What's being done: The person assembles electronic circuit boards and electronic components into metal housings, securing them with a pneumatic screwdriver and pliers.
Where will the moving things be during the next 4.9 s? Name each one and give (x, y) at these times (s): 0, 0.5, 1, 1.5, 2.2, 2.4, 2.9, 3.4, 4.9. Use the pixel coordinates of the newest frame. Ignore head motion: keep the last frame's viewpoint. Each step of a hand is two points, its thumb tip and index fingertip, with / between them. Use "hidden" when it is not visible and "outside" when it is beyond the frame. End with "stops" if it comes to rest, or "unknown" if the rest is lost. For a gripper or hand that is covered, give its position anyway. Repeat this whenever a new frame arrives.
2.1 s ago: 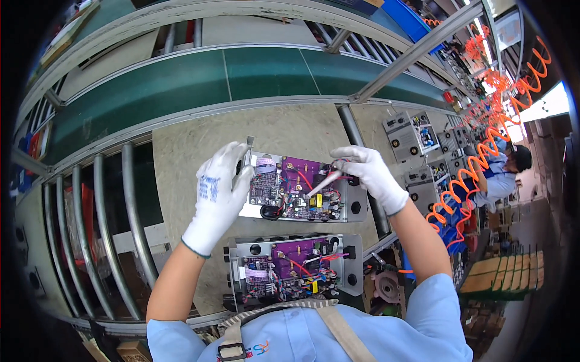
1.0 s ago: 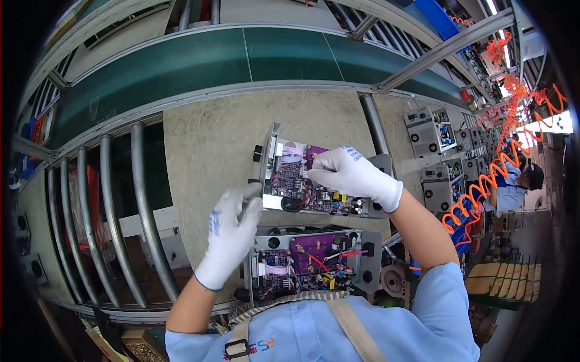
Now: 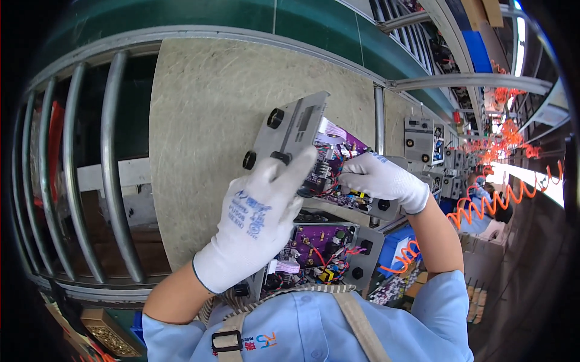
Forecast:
metal housing with purple circuit board: (319, 163) (310, 156) (337, 169) (331, 166) (317, 159) (315, 161) (337, 158) (347, 146) (346, 177)
left hand: (292, 203)/(308, 156) (295, 201)/(312, 160) (340, 185)/(343, 170) (304, 168)/(316, 136) (307, 166)/(327, 139) (308, 167)/(328, 140) (316, 132)/(327, 114) (326, 88)/(328, 79) (331, 151)/(347, 138)
right hand: (340, 181)/(350, 191) (345, 187)/(351, 182) (359, 185)/(357, 179) (352, 174)/(356, 174) (345, 185)/(350, 182) (343, 185)/(348, 181) (354, 179)/(357, 165) (337, 162)/(339, 154) (348, 158)/(337, 147)

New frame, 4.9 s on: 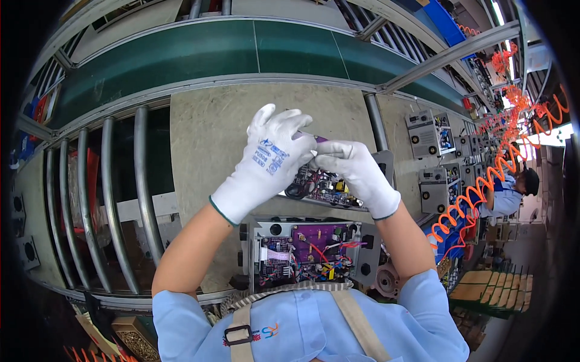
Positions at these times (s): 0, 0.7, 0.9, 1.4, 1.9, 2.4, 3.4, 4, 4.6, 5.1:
bunch of white cable ties: hidden hidden hidden hidden hidden hidden (445, 273) (330, 315) (334, 289) (327, 287)
left hand: (303, 156)/(312, 142) (285, 154)/(290, 125) (283, 154)/(289, 124) (263, 191)/(249, 152) (211, 193)/(218, 179) (399, 280)/(397, 266) (439, 283)/(442, 256) (338, 322)/(339, 313) (344, 299)/(342, 286) (338, 293)/(340, 287)
right hand: (317, 158)/(309, 152) (320, 152)/(326, 151) (315, 153)/(324, 155) (388, 176)/(402, 167) (400, 253)/(409, 237) (402, 241)/(399, 239) (456, 269)/(453, 266) (346, 310)/(341, 307) (351, 288)/(346, 281) (354, 258)/(351, 240)

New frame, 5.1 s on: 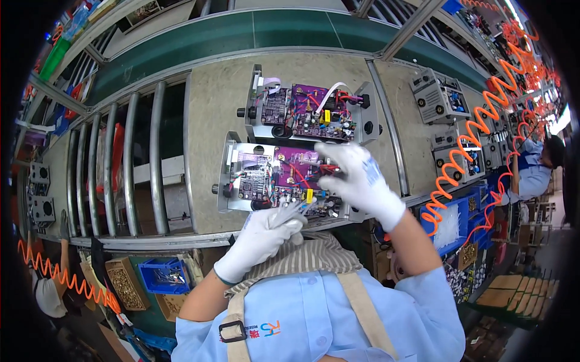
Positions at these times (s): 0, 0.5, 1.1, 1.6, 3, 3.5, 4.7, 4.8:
bunch of white cable ties: (288, 214) (290, 182) (311, 188) (314, 192) (224, 227) (266, 201) (269, 194) (269, 195)
left hand: (301, 223)/(307, 219) (310, 183)/(307, 178) (326, 189)/(321, 176) (326, 196)/(324, 186) (239, 227)/(245, 211) (265, 210)/(262, 206) (278, 204)/(280, 201) (279, 205)/(280, 204)
right hand: (323, 185)/(317, 160) (314, 173)/(293, 158) (339, 174)/(327, 169) (334, 180)/(327, 174) (321, 192)/(312, 187) (286, 181)/(285, 174) (291, 187)/(287, 182) (289, 189)/(286, 183)

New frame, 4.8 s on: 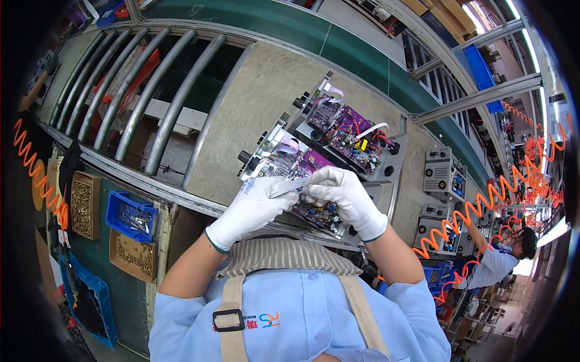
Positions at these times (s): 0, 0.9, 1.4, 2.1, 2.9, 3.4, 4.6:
bunch of white cable ties: (288, 186) (291, 185) (376, 218) (362, 158) (347, 122) (352, 123) (355, 126)
left hand: (295, 200)/(294, 199) (296, 199)/(294, 193) (363, 229)/(365, 229) (349, 157)/(350, 148) (361, 137)/(359, 136) (368, 134)/(367, 138) (368, 137)/(367, 142)
right hand: (311, 189)/(309, 183) (332, 191)/(325, 166) (402, 214)/(401, 205) (370, 134)/(362, 123) (364, 131)/(355, 126) stops

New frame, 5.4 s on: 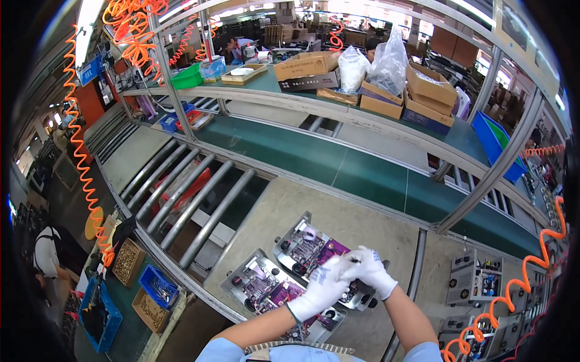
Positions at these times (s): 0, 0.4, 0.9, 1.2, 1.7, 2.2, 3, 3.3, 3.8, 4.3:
bunch of white cable ties: (333, 269) (333, 251) (331, 281) (295, 249) (302, 257) (305, 256) (306, 256) (311, 255) stops
left hand: (347, 272)/(351, 262) (349, 266)/(349, 268) (333, 302)/(338, 307) (303, 265)/(310, 262) (288, 262)/(286, 262) (289, 259)/(288, 257) (291, 261)/(292, 257) (301, 264)/(301, 260) (313, 263)/(317, 261) (314, 268)/(308, 268)
right hand: (342, 268)/(340, 265) (345, 267)/(343, 259) (328, 293)/(322, 286) (369, 259)/(368, 246) (325, 255)/(322, 237) (322, 258)/(320, 233) (316, 259)/(313, 251) (322, 257)/(323, 254) (324, 262)/(322, 261) (325, 256)/(323, 257)

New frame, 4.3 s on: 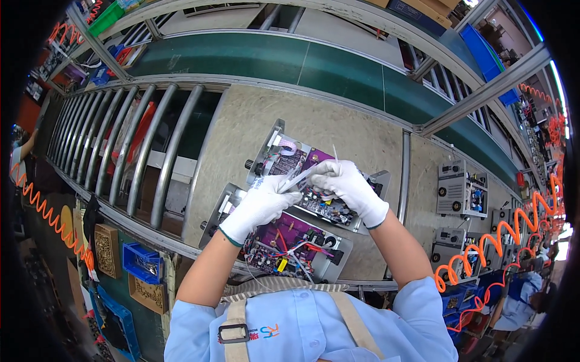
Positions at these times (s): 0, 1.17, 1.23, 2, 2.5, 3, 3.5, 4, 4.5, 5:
metal housing with purple circuit board: (315, 181) (323, 181) (319, 180) (246, 257) hidden hidden hidden hidden hidden hidden
bunch of white cable ties: (297, 179) (185, 142) (163, 162) (349, 237) hidden hidden hidden hidden hidden hidden
metal housing with blue capacitors: (462, 190) (462, 190) (462, 190) (462, 190) (462, 190) (474, 201) (421, 175) (337, 139) (324, 136) (324, 136)
pneumatic screwdriver: hidden hidden hidden (428, 352) (428, 352) (428, 352) (428, 352) (428, 352) (415, 352) (420, 346)
left hand: (300, 195)/(293, 196) (240, 160)/(252, 156) (199, 165)/(214, 160) (332, 262)/(354, 243) (444, 243)/(454, 223) (453, 225)/(462, 206) (391, 210)/(407, 190) (298, 172)/(304, 150) (248, 158)/(240, 136) (384, 349)/(399, 316)
right hand: (312, 179)/(309, 179) (376, 194)/(392, 175) (370, 195)/(386, 177) (300, 276)/(311, 258) (417, 322)/(430, 322) (356, 308)/(362, 296) (362, 301)/(361, 300) (362, 338)/(368, 337) (405, 340)/(412, 341) (434, 351)/(451, 332)

